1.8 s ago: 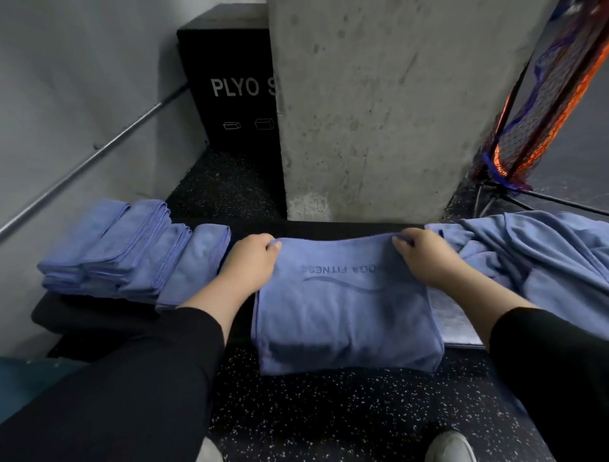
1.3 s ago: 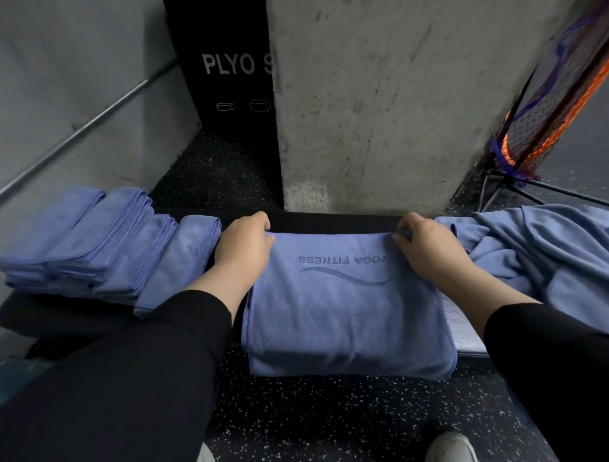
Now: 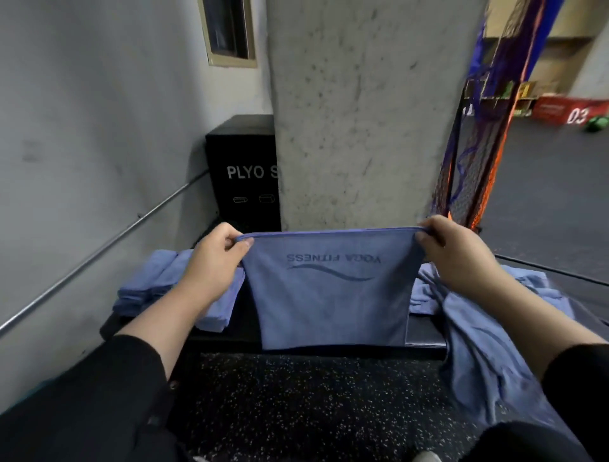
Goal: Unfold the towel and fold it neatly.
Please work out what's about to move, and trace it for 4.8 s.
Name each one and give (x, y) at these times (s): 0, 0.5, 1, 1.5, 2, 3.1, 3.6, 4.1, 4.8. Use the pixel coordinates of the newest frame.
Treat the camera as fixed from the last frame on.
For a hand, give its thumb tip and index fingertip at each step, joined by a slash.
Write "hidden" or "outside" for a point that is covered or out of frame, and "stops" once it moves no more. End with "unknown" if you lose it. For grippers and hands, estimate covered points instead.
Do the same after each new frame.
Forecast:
blue towel with Yoga Fitness logo: (334, 288) (343, 280) (329, 306) (322, 303) (320, 296) (324, 289) (320, 297) (321, 311) (321, 306)
left hand: (252, 239)/(244, 247) (229, 200)/(234, 210) (248, 237)/(250, 248) (300, 318)/(302, 299) (304, 319)/(300, 313) (297, 306)/(291, 311) (268, 306)/(257, 311) (266, 297)/(257, 304) (282, 277)/(278, 276)
right hand: (416, 235)/(417, 238) (445, 195)/(441, 205) (399, 232)/(396, 240) (340, 319)/(346, 298) (338, 309)/(339, 307) (361, 325)/(357, 319) (384, 313)/(388, 317) (374, 289)/(380, 298) (352, 277)/(357, 273)

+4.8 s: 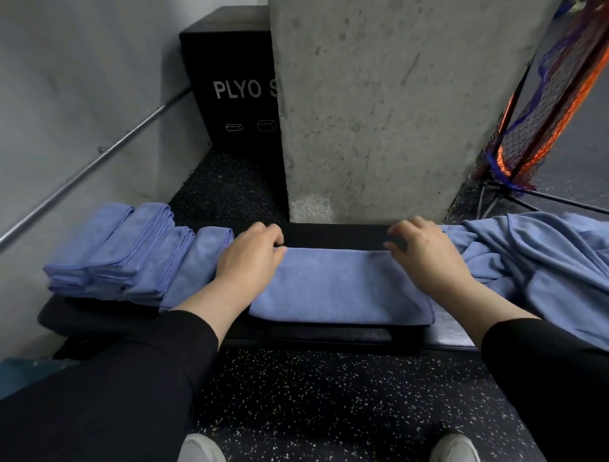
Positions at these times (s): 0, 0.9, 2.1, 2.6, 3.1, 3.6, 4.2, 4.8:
blue towel with Yoga Fitness logo: (341, 286) (341, 279) (350, 277) (350, 266) (334, 303) (328, 286) (327, 288) (332, 282)
left hand: (284, 244)/(279, 242) (318, 283)/(304, 285) (350, 354)/(352, 313) (345, 300)/(336, 309) (298, 283)/(292, 294) (301, 247)/(291, 249) (315, 284)/(313, 253) (329, 319)/(325, 278)
right hand: (387, 243)/(393, 236) (368, 289)/(366, 281) (400, 332)/(383, 320) (380, 323)/(384, 304) (366, 287)/(373, 301) (357, 259)/(373, 266) (343, 286)/(346, 254) (355, 306)/(348, 293)

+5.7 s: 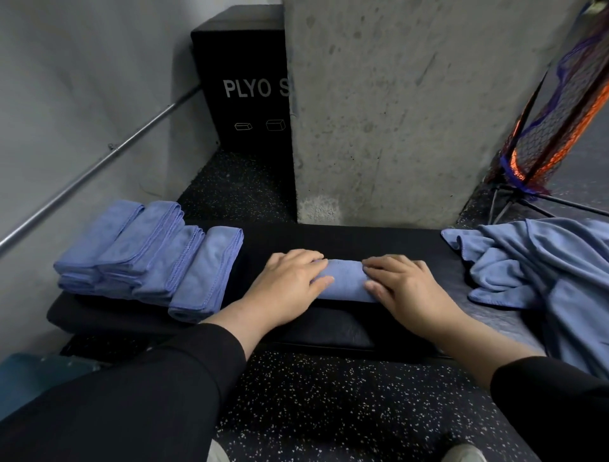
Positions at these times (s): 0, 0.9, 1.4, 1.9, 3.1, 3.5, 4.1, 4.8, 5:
blue towel with Yoga Fitness logo: (343, 280) (300, 254) (205, 245) (195, 241) (185, 243) stops
blue towel with Yoga Fitness logo: (566, 281) (566, 281) (566, 281) (566, 281) (566, 281) (566, 281) (590, 315) (400, 275) (380, 279)
left hand: (330, 274)/(329, 257) (270, 258)/(266, 264) (168, 266)/(162, 264) (160, 263)/(161, 272) (256, 240)/(262, 220) (434, 261)/(432, 245) (480, 278)/(472, 267) (397, 247)/(393, 267) (357, 267)/(351, 285)
right hand: (366, 282)/(363, 271) (319, 243)/(311, 235) (205, 233)/(211, 231) (188, 218)/(217, 202) (300, 250)/(298, 227) (519, 287)/(516, 270) outside (442, 182)/(426, 206) (416, 180)/(412, 203)

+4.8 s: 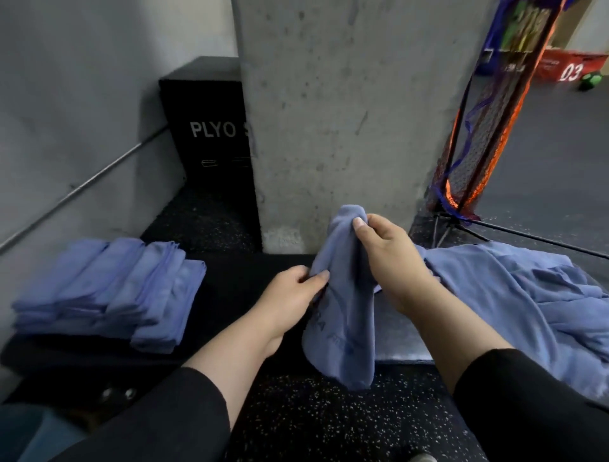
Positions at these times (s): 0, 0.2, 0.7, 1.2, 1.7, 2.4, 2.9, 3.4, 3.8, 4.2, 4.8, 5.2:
blue towel with Yoga Fitness logo: (344, 295) (303, 292) (279, 277) (289, 277) (301, 277) (288, 260) (288, 222) (295, 220) (299, 280) (305, 333) (293, 308) (296, 312)
left hand: (329, 270)/(328, 286) (298, 289)/(293, 304) (269, 261)/(279, 258) (283, 258)/(290, 251) (247, 259)/(247, 276) (239, 258)/(252, 264) (227, 226)/(244, 225) (215, 216)/(223, 212) (236, 268)/(242, 278) (243, 331)/(228, 346) (242, 265)/(247, 271) (256, 281)/(253, 292)
right hand: (357, 218)/(348, 236) (342, 215)/(341, 233) (285, 302)/(300, 300) (317, 254)/(314, 259) (339, 295)/(351, 302) (332, 260)/(331, 263) (370, 224)/(355, 227) (375, 216)/(366, 210) (361, 289)/(377, 303) (374, 328)/(395, 341) (365, 260)/(371, 280) (354, 278)/(362, 296)

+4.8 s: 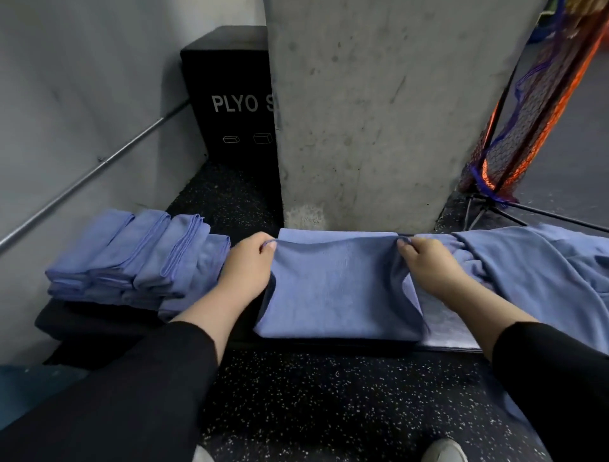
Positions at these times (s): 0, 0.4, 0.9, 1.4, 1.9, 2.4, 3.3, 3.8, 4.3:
blue towel with Yoga Fitness logo: (338, 286) (339, 296) (341, 306) (339, 287) (341, 313) (339, 309) (339, 312) (342, 307) (344, 305)
left hand: (270, 241)/(276, 248) (284, 258)/(281, 270) (279, 287)/(264, 302) (282, 239)/(279, 253) (279, 276)/(271, 292) (278, 238)/(278, 248) (299, 255)/(307, 240) (272, 248)/(271, 251) (212, 210)/(216, 222)
right hand: (402, 240)/(408, 261) (388, 259)/(396, 278) (400, 286)/(409, 308) (387, 246)/(393, 266) (398, 278)/(411, 297) (399, 246)/(404, 257) (386, 262)/(386, 251) (398, 246)/(416, 244) (469, 222)/(502, 233)

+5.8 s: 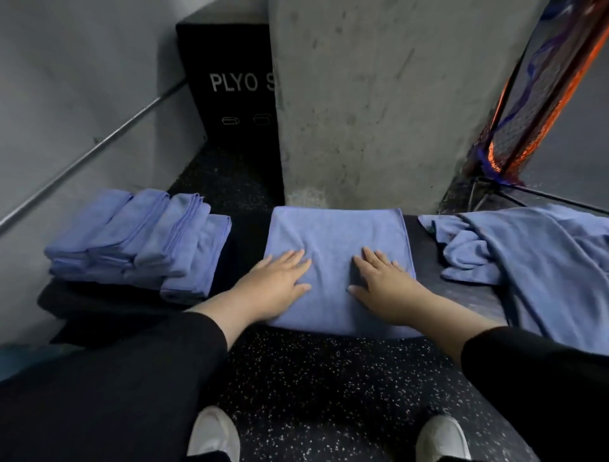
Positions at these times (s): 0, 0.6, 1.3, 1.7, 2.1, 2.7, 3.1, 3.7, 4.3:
blue towel with Yoga Fitness logo: (338, 269) (336, 264) (338, 263) (341, 285) (342, 291) (332, 282) (328, 280) (328, 266) (327, 261)
left hand: (307, 286)/(308, 257) (300, 272)/(293, 249) (269, 306)/(274, 302) (265, 305)/(247, 312) (256, 262)/(252, 274) (267, 240)/(264, 229) (298, 270)/(301, 260) (281, 284)/(290, 282) (284, 287)/(294, 282)
right hand: (351, 286)/(358, 256) (365, 270)/(360, 254) (409, 309)/(407, 307) (430, 296)/(431, 308) (413, 255)/(415, 268) (379, 237)/(394, 229) (350, 274)/(362, 268) (328, 242)/(325, 241) (332, 339)/(325, 301)

